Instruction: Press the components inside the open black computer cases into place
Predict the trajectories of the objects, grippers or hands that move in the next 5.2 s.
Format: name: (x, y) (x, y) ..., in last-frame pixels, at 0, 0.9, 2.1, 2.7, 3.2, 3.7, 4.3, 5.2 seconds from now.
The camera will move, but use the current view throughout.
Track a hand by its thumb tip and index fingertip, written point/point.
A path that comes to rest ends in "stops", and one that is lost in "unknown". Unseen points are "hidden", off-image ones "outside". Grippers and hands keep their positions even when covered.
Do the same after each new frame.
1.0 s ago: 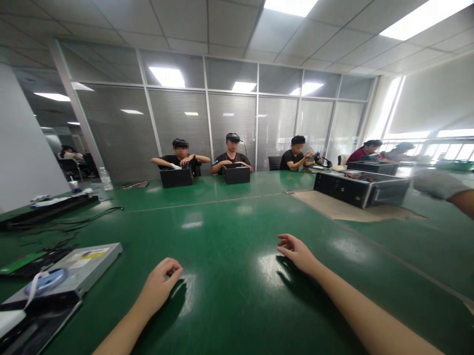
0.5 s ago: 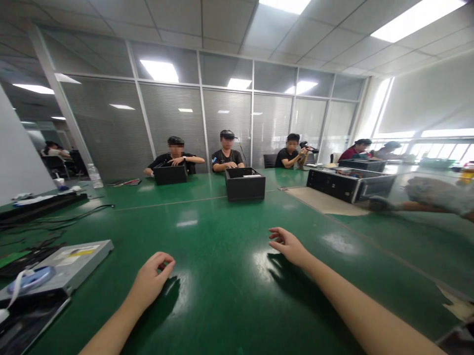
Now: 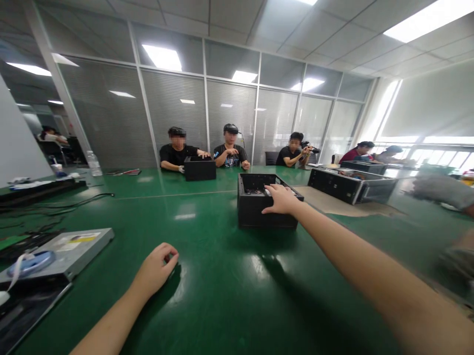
black computer case with light blue fan: (268, 201) (245, 302) (285, 310) (263, 307) (199, 228) (172, 193) (157, 179) (157, 179)
black computer case with dark fan and red card: (200, 170) (200, 170) (200, 170) (200, 170) (200, 170) (200, 170) (200, 170) (247, 223)
left hand: (179, 255)/(178, 259) (173, 254)/(172, 257) (176, 257)/(176, 260) (174, 257)/(173, 260) (141, 247)/(141, 248) (123, 250)/(125, 252) (145, 249)/(146, 253) (152, 250)/(152, 253)
right hand: (265, 212)/(267, 187) (286, 329)/(256, 262) (250, 246)/(243, 242) (258, 248)/(250, 219) unknown

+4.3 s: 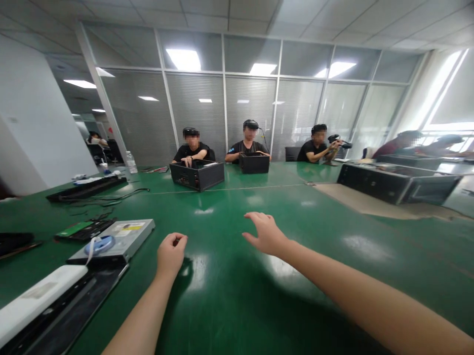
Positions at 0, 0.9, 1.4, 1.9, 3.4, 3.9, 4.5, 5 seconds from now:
black computer case with dark fan and red card: (255, 164) (302, 218) (317, 292) hidden hidden (248, 154) stops
left hand: (185, 239)/(185, 242) (191, 239)/(190, 242) (193, 240)/(192, 243) (199, 242)/(198, 244) (190, 237)/(190, 240) (175, 236)/(175, 239) (191, 238)/(190, 242) (202, 247)/(200, 251)
right hand: (245, 234)/(245, 218) (289, 220)/(299, 229) (278, 231)/(279, 217) unknown

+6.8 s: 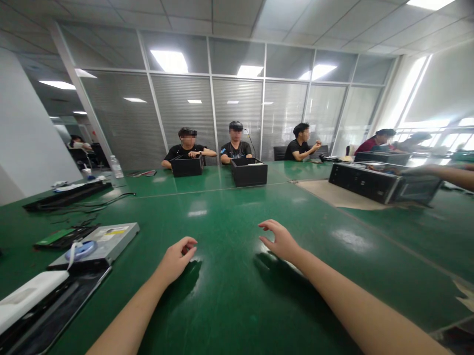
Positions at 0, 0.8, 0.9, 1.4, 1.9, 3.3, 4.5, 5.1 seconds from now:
black computer case with light blue fan: (249, 173) (268, 197) (269, 211) (285, 283) (293, 290) (215, 207) (196, 168) (196, 168)
left hand: (196, 248)/(197, 246) (192, 242)/(192, 241) (191, 241)/(190, 240) (197, 245)/(196, 244) (198, 247)/(198, 249) (151, 239)/(154, 241) (186, 243)/(185, 248) (190, 246)/(189, 251)
right hand: (262, 238)/(258, 227) (265, 204)/(270, 196) (265, 222)/(271, 213) (249, 225)/(251, 217) (253, 226)/(253, 225) (235, 215)/(223, 201) (265, 243)/(263, 235) (264, 242)/(260, 227)

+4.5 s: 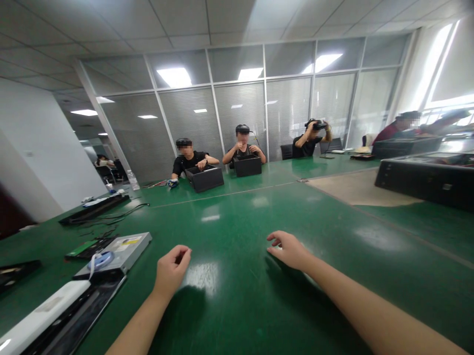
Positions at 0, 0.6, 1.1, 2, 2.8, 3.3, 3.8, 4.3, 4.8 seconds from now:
black computer case with dark fan and red card: (248, 167) (248, 167) (289, 199) (323, 295) (324, 302) (259, 248) (209, 206) (194, 183) (194, 183)
left hand: (190, 252)/(190, 256) (194, 254)/(194, 259) (197, 253)/(198, 258) (193, 251)/(193, 256) (200, 253)/(199, 259) (198, 254)/(198, 259) (153, 250)/(156, 251) (173, 247)/(174, 251) (182, 248)/(182, 254)
right hand: (271, 249)/(269, 241) (268, 248)/(264, 232) (292, 210)/(290, 193) (271, 235)/(269, 227) (269, 224)/(269, 225) unknown

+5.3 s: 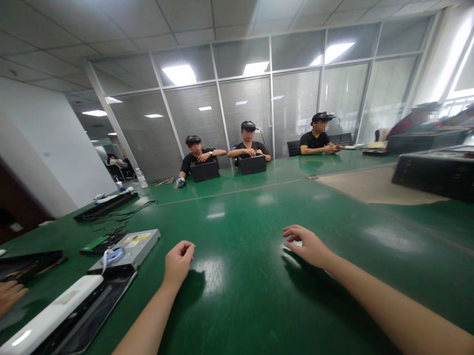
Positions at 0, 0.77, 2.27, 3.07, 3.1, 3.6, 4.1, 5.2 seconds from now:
black computer case with light blue fan: (253, 165) (253, 165) (283, 256) (330, 309) (330, 307) (329, 309) hidden (208, 165)
left hand: (194, 247)/(194, 253) (199, 250)/(199, 255) (201, 248)/(200, 252) (204, 250)/(204, 255) (204, 250)/(204, 255) (207, 253)/(207, 258) (195, 246)/(196, 252) (192, 247)/(192, 252)
right hand: (288, 244)/(285, 239) (284, 246)/(281, 240) (274, 311)/(282, 291) (265, 222)/(263, 223) (264, 221)/(262, 222) (272, 235)/(268, 228) unknown

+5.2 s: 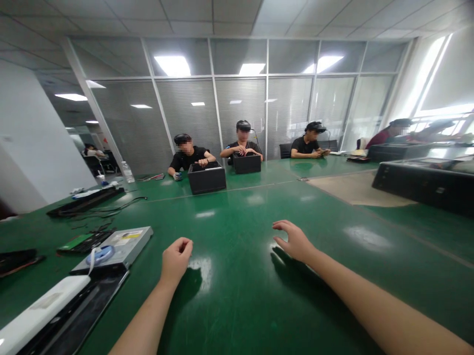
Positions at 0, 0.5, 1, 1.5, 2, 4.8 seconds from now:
black computer case with dark fan and red card: (247, 164) (247, 164) (247, 164) (247, 164) (247, 164) (254, 240)
left hand: (192, 244)/(192, 250) (195, 246)/(194, 252) (190, 248)/(190, 253) (197, 251)/(197, 255) (199, 250)/(198, 256) (177, 241)/(178, 245)
right hand: (277, 241)/(273, 232) (278, 239)/(274, 232) (280, 241)/(274, 234) (278, 247)/(269, 239) (278, 244)/(270, 231) (299, 264)/(261, 238)

